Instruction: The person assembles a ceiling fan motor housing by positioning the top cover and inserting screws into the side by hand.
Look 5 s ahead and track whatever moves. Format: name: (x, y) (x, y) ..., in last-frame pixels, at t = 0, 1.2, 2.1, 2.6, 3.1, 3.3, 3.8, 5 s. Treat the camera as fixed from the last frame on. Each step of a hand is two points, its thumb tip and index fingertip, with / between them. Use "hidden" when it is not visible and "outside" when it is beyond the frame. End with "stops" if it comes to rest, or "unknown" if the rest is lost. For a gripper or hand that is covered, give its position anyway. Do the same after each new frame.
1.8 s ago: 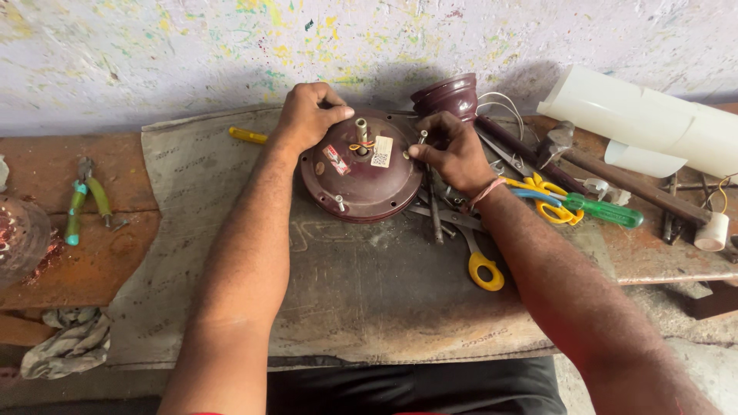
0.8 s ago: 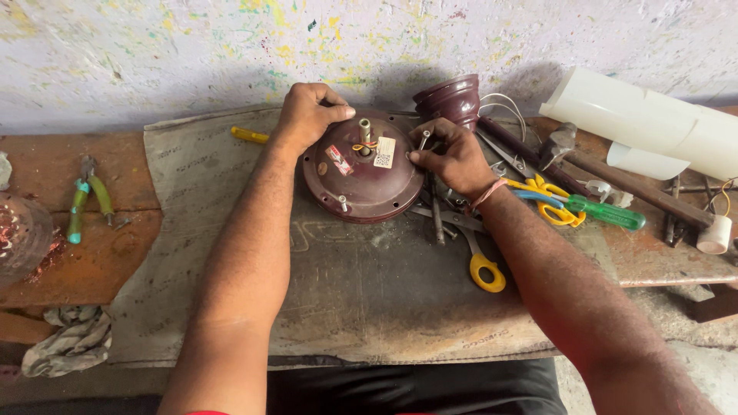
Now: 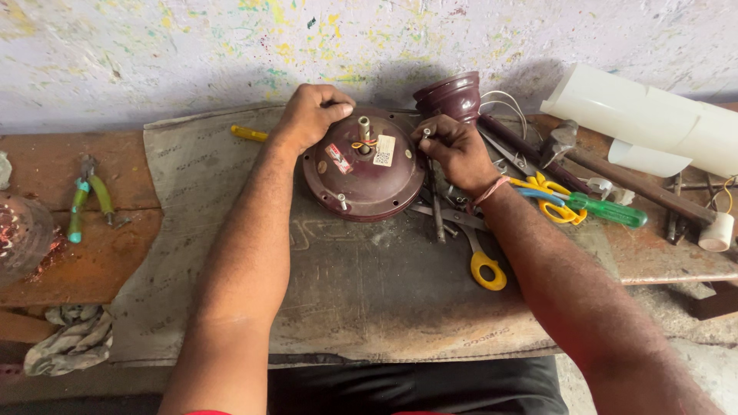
left hand: (350, 109)/(350, 105) (351, 111)/(342, 105) (351, 114)/(333, 111) (351, 112)/(340, 105) (350, 114)/(351, 99) stops
right hand: (421, 145)/(416, 137) (414, 153)/(422, 134) (417, 149)/(411, 134) (420, 147)/(423, 115) (422, 145)/(424, 107) (413, 152)/(424, 109) (413, 150)/(426, 127) (417, 145)/(412, 138)

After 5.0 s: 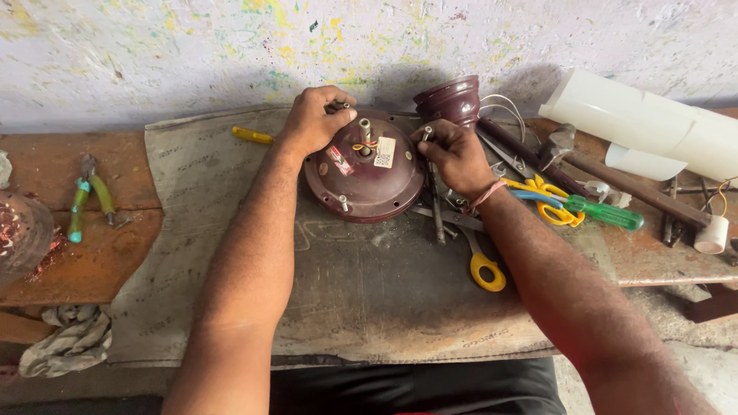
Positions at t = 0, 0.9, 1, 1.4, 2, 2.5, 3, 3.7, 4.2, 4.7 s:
long silver bolt: (427, 134) (425, 132) (425, 133) (425, 133) (428, 131) (428, 130) (426, 130) (448, 111) hidden hidden
long silver bolt: (344, 203) (344, 203) (344, 203) (344, 203) (344, 203) (344, 203) (344, 203) (344, 203) (344, 203) (435, 156)
left hand: (352, 115)/(350, 102) (352, 114)/(351, 101) (352, 114)/(351, 101) (351, 115)/(350, 102) (353, 114)/(352, 102) (353, 114)/(352, 102) (353, 112)/(351, 100) (352, 113)/(350, 101) (347, 110)/(347, 109) (330, 179)/(319, 170)
right hand: (418, 147)/(413, 139) (418, 146)/(418, 139) (418, 145)/(415, 138) (417, 146)/(416, 140) (418, 144)/(416, 138) (418, 143)/(415, 136) (421, 145)/(420, 126) (438, 122)/(439, 105) (444, 165)/(449, 144) (420, 173)/(423, 151)

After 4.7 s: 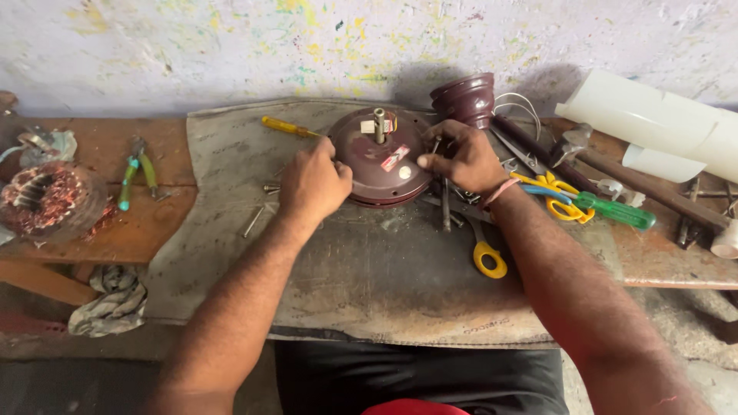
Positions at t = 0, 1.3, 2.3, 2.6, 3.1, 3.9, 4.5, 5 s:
left hand: (340, 164)/(330, 157) (361, 211)/(330, 116) (360, 207)/(334, 126) (358, 207)/(334, 124) (334, 107)/(333, 101) (338, 121)/(342, 105) stops
right hand: (423, 162)/(428, 142) (415, 199)/(426, 102) (419, 191)/(423, 114) (427, 143)/(440, 111) (424, 145)/(426, 136) (421, 150)/(437, 113) (423, 149)/(438, 147) (425, 148)/(434, 145)

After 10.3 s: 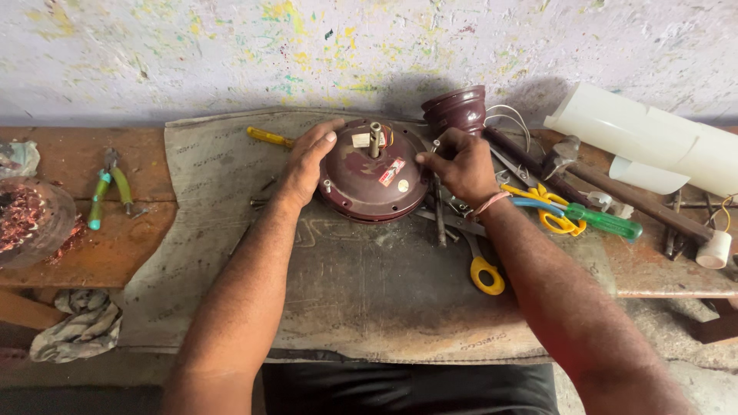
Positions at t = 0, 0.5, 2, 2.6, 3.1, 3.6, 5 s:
long silver bolt: (436, 145) (436, 145) (447, 136) hidden hidden hidden hidden
long silver bolt: (327, 187) (327, 187) (327, 187) (327, 187) (430, 171) (426, 149) hidden
left hand: (333, 135)/(343, 121) (334, 137)/(344, 122) (336, 141)/(345, 123) (309, 120)/(314, 139) (334, 140)/(335, 134) (326, 124)/(335, 114) (327, 130)/(338, 117)
right hand: (421, 158)/(440, 158) (420, 160)/(438, 154) (441, 152)/(452, 112) (454, 137)/(456, 152) (430, 185)/(444, 169) (419, 161)/(433, 162) (414, 152)/(424, 146)

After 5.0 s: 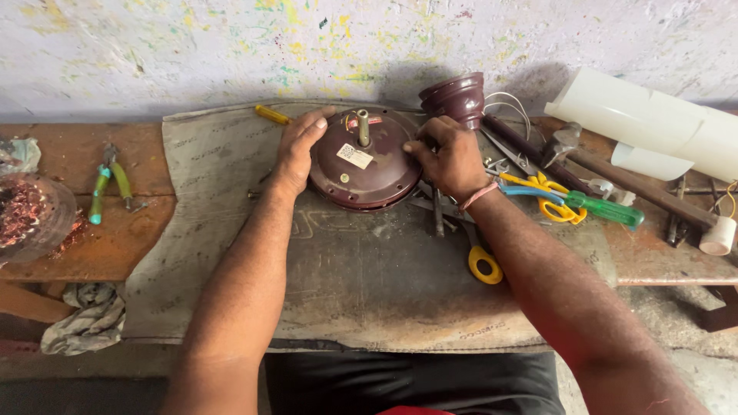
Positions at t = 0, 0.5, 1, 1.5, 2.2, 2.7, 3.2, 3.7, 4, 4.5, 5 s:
right hand: (410, 145)/(420, 139) (416, 145)/(418, 140) (417, 147)/(414, 142) (414, 152)/(411, 148) (419, 148)/(432, 144) (419, 150)/(418, 143) (421, 147)/(412, 146) (426, 147)/(417, 132) (420, 147)/(412, 142) stops

